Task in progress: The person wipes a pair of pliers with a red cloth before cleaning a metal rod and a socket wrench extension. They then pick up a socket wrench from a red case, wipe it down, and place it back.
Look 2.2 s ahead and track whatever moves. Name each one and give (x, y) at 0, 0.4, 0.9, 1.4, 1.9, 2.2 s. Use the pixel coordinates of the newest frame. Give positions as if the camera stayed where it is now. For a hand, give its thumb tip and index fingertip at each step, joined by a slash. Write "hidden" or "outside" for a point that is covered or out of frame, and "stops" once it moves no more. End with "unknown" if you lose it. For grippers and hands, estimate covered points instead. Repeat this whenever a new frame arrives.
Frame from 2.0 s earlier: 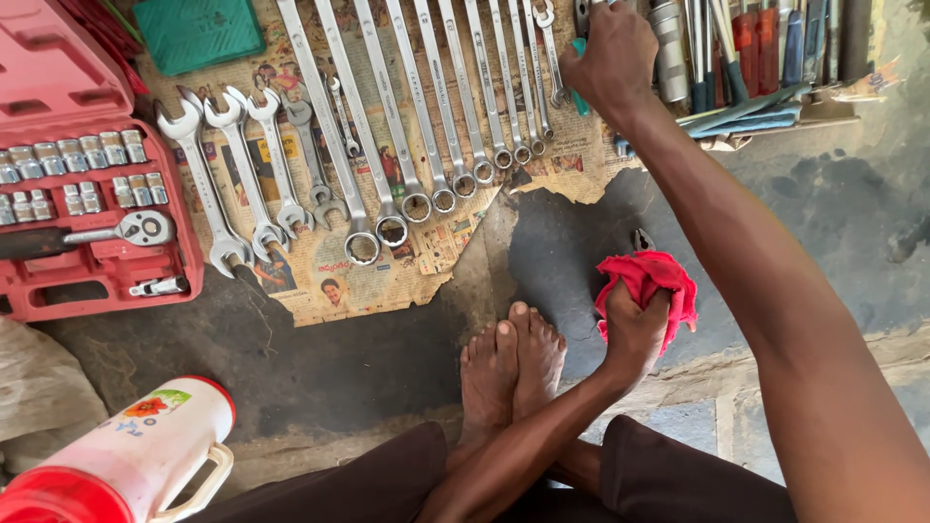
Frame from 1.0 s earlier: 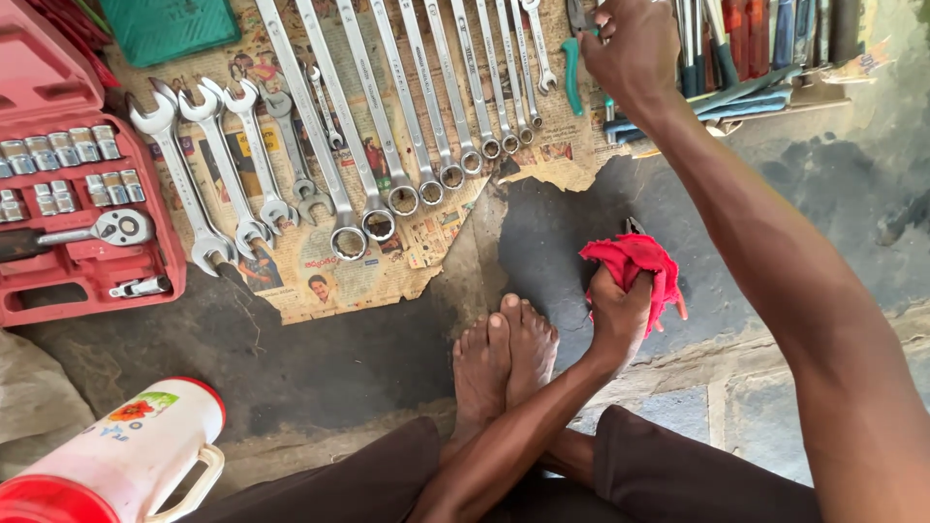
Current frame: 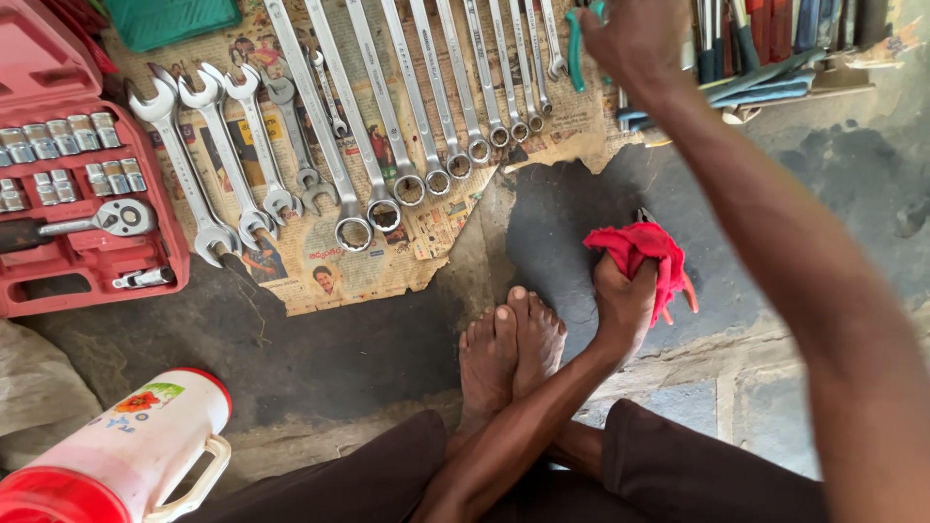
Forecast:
red cloth: (641, 256) (623, 235) (599, 249) stops
left hand: (658, 256)/(663, 256) (627, 241)/(637, 236) (586, 245)/(593, 237) (591, 248)/(594, 251) stops
right hand: (585, 15)/outside (678, 225)/(689, 195) (626, 223)/(647, 201) (577, 51)/(618, 32) (580, 20)/(612, 29) (575, 18)/(605, 27)

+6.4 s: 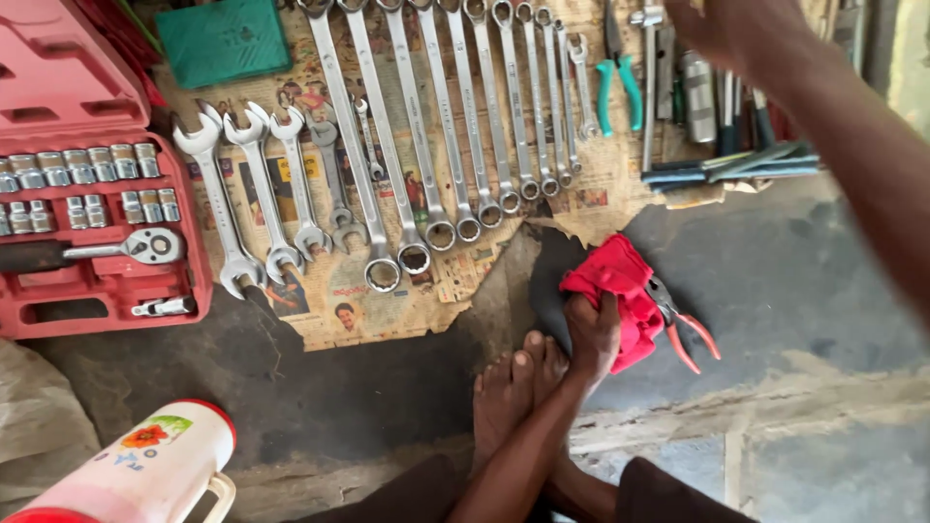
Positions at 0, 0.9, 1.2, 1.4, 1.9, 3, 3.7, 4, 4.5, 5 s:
red cloth: (616, 291) (650, 378) (642, 371) (602, 354) (761, 438) (672, 391) (632, 402) (678, 465) (670, 386) (682, 421)
red-handled pliers: (673, 315) (673, 315) (669, 329) (660, 302) (686, 344) (665, 340) (654, 341) (705, 310) (688, 297) (722, 325)
left hand: (610, 283)/(612, 281) (683, 394)/(712, 359) (630, 326)/(686, 319) (585, 308)/(647, 306) (746, 408)/(771, 428) (703, 393)/(689, 371) (646, 358)/(670, 388) (727, 465)/(749, 486) (714, 375)/(706, 382) (741, 399)/(736, 412)

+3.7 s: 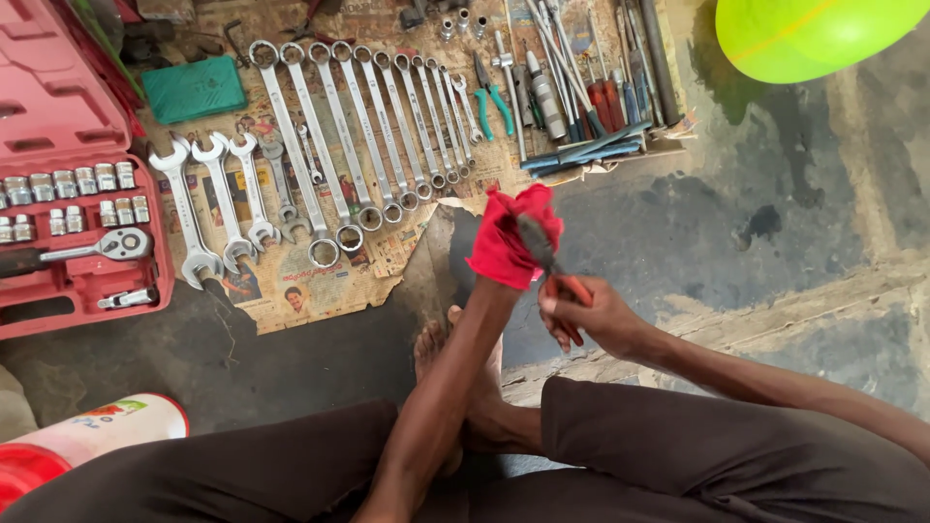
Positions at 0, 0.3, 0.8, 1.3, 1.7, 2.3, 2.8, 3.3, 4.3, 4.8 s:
red cloth: (511, 237) (540, 252) (541, 242) (556, 267) (566, 263) (565, 263) (566, 271) (564, 275) (573, 270) (583, 284)
red-handled pliers: (552, 273) (579, 240) (569, 238) (594, 248) (602, 244) (598, 239) (595, 243) (623, 214) (608, 213) (608, 212)
left hand: (512, 201)/(530, 217) (565, 239)/(581, 250) (562, 219)/(564, 235) (583, 233)/(587, 252) (575, 243)/(590, 248) (585, 246)/(592, 239) (582, 240)/(587, 247) (574, 235)/(587, 259) (563, 233)/(601, 222) (603, 257)/(593, 226)
right hand: (547, 306)/(547, 308) (603, 240)/(570, 270) (595, 251)/(573, 286) (594, 219)/(581, 226) (613, 202)/(589, 217) (618, 195)/(592, 212) (609, 201)/(586, 213) (651, 168)/(622, 182) (650, 165)/(613, 175) (642, 168)/(606, 181)

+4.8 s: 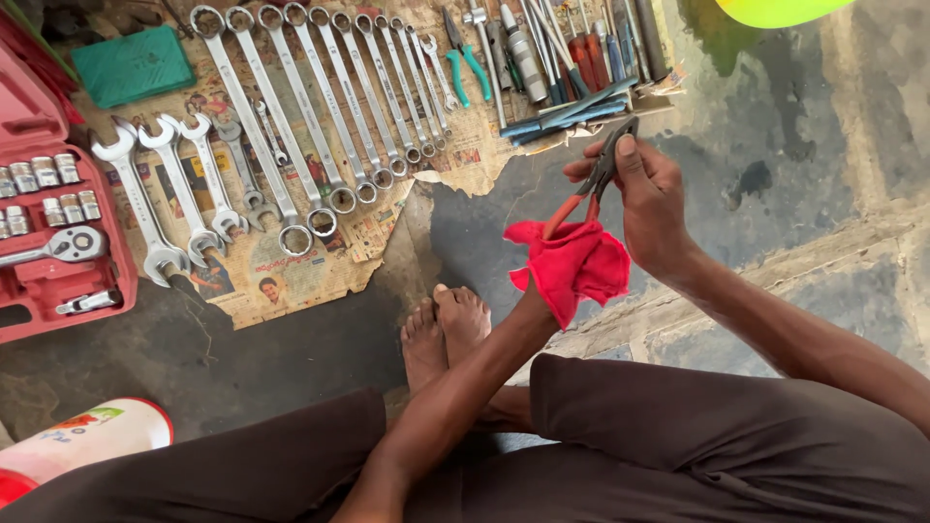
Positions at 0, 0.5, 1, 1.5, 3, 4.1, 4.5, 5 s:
red cloth: (571, 263) (567, 255) (542, 240) (570, 245) (525, 210) (509, 232) stops
red-handled pliers: (594, 183) (642, 145) (621, 158) (590, 185) (534, 201) (554, 232) stops
left hand: (591, 234)/(580, 201) (574, 233)/(582, 233) (594, 252)/(597, 230) (580, 223)/(582, 218) (527, 199)/(537, 208) (560, 248)/(552, 238) (525, 206)/(527, 221) (529, 228)/(526, 229)
right hand: (629, 139)/(591, 154) (702, 96)/(662, 107) (647, 118)/(621, 127) (603, 159)/(583, 165) (554, 222)/(564, 249) (568, 238)/(585, 259) stops

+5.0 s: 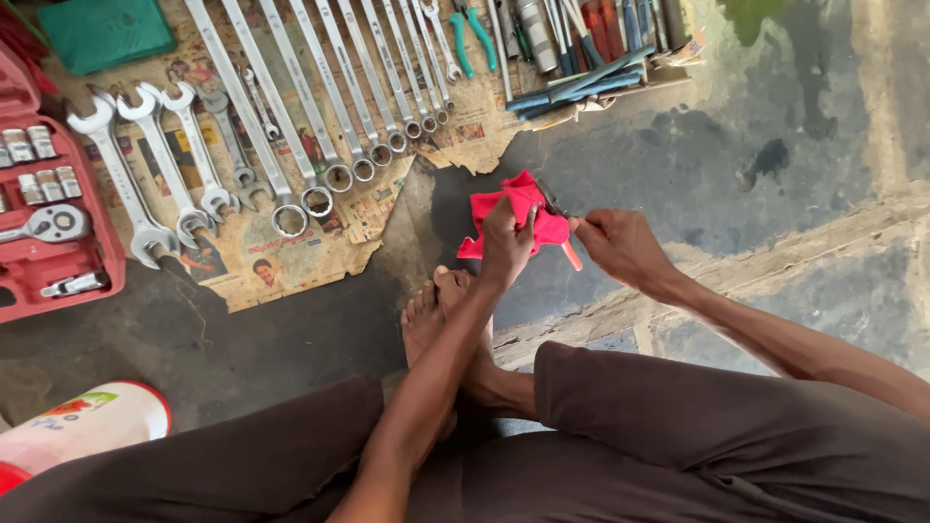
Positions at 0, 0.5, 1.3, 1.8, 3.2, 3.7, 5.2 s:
red cloth: (519, 215) (509, 208) (508, 207) (523, 205) (524, 190) (526, 196) (538, 218)
red-handled pliers: (561, 219) (559, 217) (560, 216) (559, 208) (566, 196) (557, 218) (593, 240)
left hand: (534, 207)/(531, 208) (498, 185)/(506, 192) (539, 213)/(533, 213) (508, 199)/(509, 191) (475, 190)/(513, 184) (526, 205)/(526, 179) (564, 234)/(557, 201)
right hand: (573, 223)/(596, 245) (577, 222)/(600, 249) (575, 221)/(600, 249) (574, 215)/(597, 243) (589, 218)/(593, 245) (572, 232)/(590, 250) (607, 230)/(608, 228)

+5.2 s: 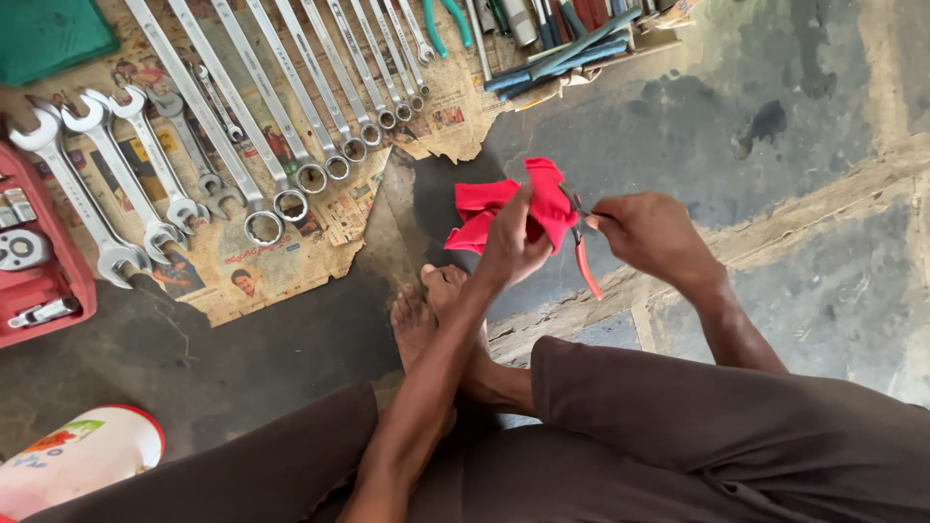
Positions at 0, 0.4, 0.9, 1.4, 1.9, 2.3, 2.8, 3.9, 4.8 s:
red cloth: (520, 206) (519, 214) (517, 222) (500, 184) (568, 247) (569, 232) (552, 208) (569, 213) (580, 213)
red-handled pliers: (578, 228) (586, 241) (593, 256) (629, 249) (607, 275) (608, 268) (603, 258) (618, 263) (618, 265)
left hand: (548, 222)/(539, 187) (548, 238)/(548, 207) (550, 250)/(567, 231) (517, 215)/(512, 185) (582, 252)/(597, 239) (587, 247)/(579, 239) (557, 194)/(562, 200) (582, 229)/(593, 215) (577, 239)/(591, 226)
right hand: (592, 217)/(593, 214) (598, 230)/(602, 228) (602, 252)/(609, 248) (640, 250)/(638, 243) (629, 265)/(612, 255) (626, 257)/(610, 246) (627, 251)/(613, 244) (632, 244)/(622, 259) (632, 246)/(618, 252)

